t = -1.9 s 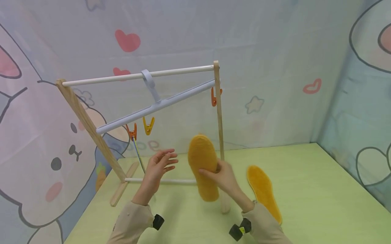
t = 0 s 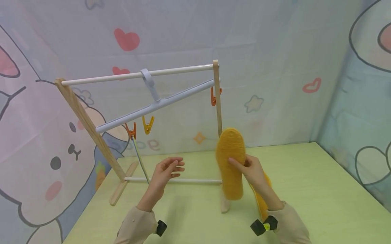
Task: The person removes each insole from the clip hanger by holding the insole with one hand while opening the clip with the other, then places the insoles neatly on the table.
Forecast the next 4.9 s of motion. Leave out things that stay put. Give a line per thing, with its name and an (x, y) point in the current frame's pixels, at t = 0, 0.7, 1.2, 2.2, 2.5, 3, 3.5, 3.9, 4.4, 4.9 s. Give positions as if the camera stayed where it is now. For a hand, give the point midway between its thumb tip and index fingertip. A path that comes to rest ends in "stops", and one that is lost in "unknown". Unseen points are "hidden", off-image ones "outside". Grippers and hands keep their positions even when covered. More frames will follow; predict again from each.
yellow fuzzy insole: (231, 163) (242, 168) (250, 170) (266, 177) (268, 179) (266, 181) (266, 183) stops
left hand: (180, 158) (180, 161) (181, 168) (186, 175) (186, 176) stops
right hand: (227, 157) (236, 159) (244, 160) (258, 164) (261, 164) (260, 164) (259, 164) (259, 162) (260, 159) (261, 155)

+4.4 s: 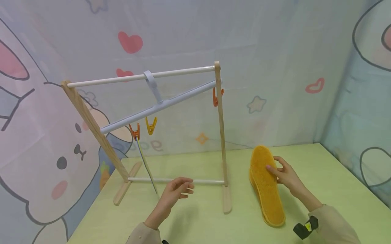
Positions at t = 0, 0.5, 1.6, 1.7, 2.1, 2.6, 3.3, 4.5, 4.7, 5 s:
yellow fuzzy insole: (267, 185) (266, 185) (266, 187) (266, 187) (266, 189) (266, 190) (266, 191) stops
right hand: (262, 159) (263, 155) (264, 160) (263, 161) (262, 163) (262, 165) (263, 168) (264, 168) stops

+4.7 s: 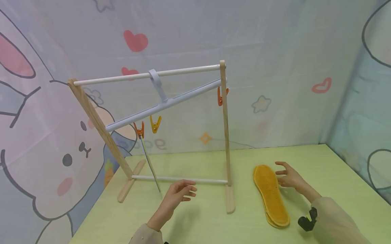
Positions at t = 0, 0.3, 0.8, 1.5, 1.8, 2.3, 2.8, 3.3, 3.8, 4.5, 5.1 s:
left hand: (193, 181) (193, 180) (192, 181) (192, 180) (190, 177) (184, 173) (179, 168) (174, 163) (165, 158) (145, 153) (133, 149)
right hand: (271, 168) (271, 167) (266, 165) (258, 163) (255, 164) (248, 167) (244, 172) (239, 176) (231, 180) (225, 183) (220, 183)

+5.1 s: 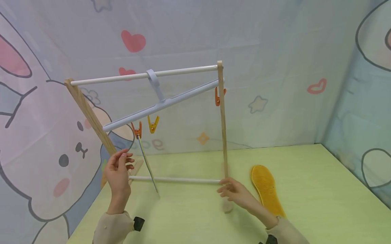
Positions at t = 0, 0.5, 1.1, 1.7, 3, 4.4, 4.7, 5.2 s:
left hand: (130, 149) (132, 147) (132, 140) (133, 137) (132, 133) (138, 128) stops
right hand: (218, 183) (211, 182) (204, 181) (195, 180) (179, 175) (173, 174) (171, 177) (165, 180)

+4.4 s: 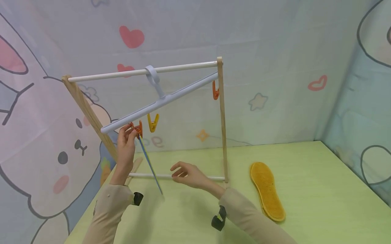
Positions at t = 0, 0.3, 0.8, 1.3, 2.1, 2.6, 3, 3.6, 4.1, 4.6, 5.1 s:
blue insole: (152, 167) (152, 167) (152, 167) (152, 167) (151, 175) (151, 176) (152, 174) (149, 174) stops
right hand: (173, 172) (170, 174) (165, 177) (161, 177) (156, 176) stops

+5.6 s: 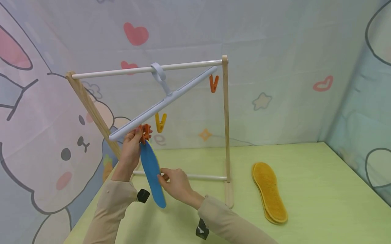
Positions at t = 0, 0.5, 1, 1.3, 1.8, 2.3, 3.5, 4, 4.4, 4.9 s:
blue insole: (153, 174) (153, 175) (155, 179) (156, 179) (157, 178) (159, 179) (163, 180) (167, 179) (169, 178) (175, 177)
left hand: (146, 125) (146, 125) (145, 126) (145, 125) (145, 126) (143, 125) (136, 127) (140, 131) (144, 136) (152, 139)
right hand: (158, 172) (159, 173) (161, 176) (162, 175) (163, 176) (164, 175) (170, 179) (173, 179) (174, 176) (180, 175)

